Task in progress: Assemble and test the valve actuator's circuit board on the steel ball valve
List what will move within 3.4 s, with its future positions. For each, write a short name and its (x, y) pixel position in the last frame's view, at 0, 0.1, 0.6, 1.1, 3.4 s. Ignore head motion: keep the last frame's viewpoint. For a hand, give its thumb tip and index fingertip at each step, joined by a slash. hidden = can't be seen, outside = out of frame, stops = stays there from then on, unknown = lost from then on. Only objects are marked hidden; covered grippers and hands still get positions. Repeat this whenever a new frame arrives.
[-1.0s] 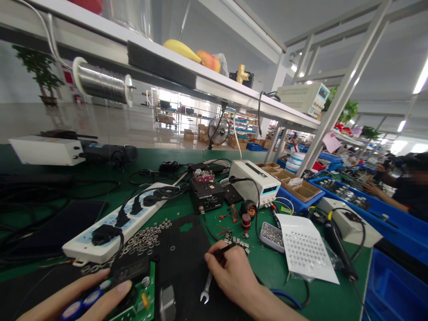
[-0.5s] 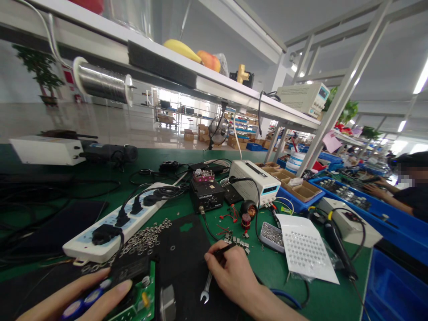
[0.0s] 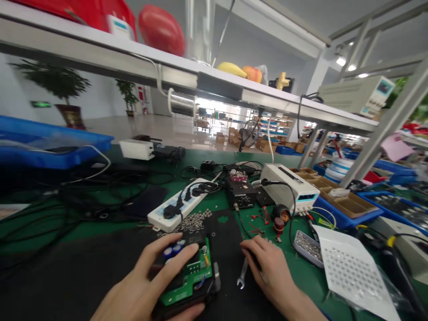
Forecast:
black valve actuator with green circuit board: (186, 276) (184, 275) (176, 290) (207, 286) hidden
black tweezers: (257, 266) (254, 273) hidden hidden (234, 254)
left hand: (185, 293)/(191, 250) (187, 300)/(192, 250) outside/(175, 245) outside/(175, 255) (213, 187)/(209, 182)
right hand: (248, 251)/(239, 248) (252, 254)/(238, 249) (231, 278)/(228, 252) outside/(220, 259) unknown

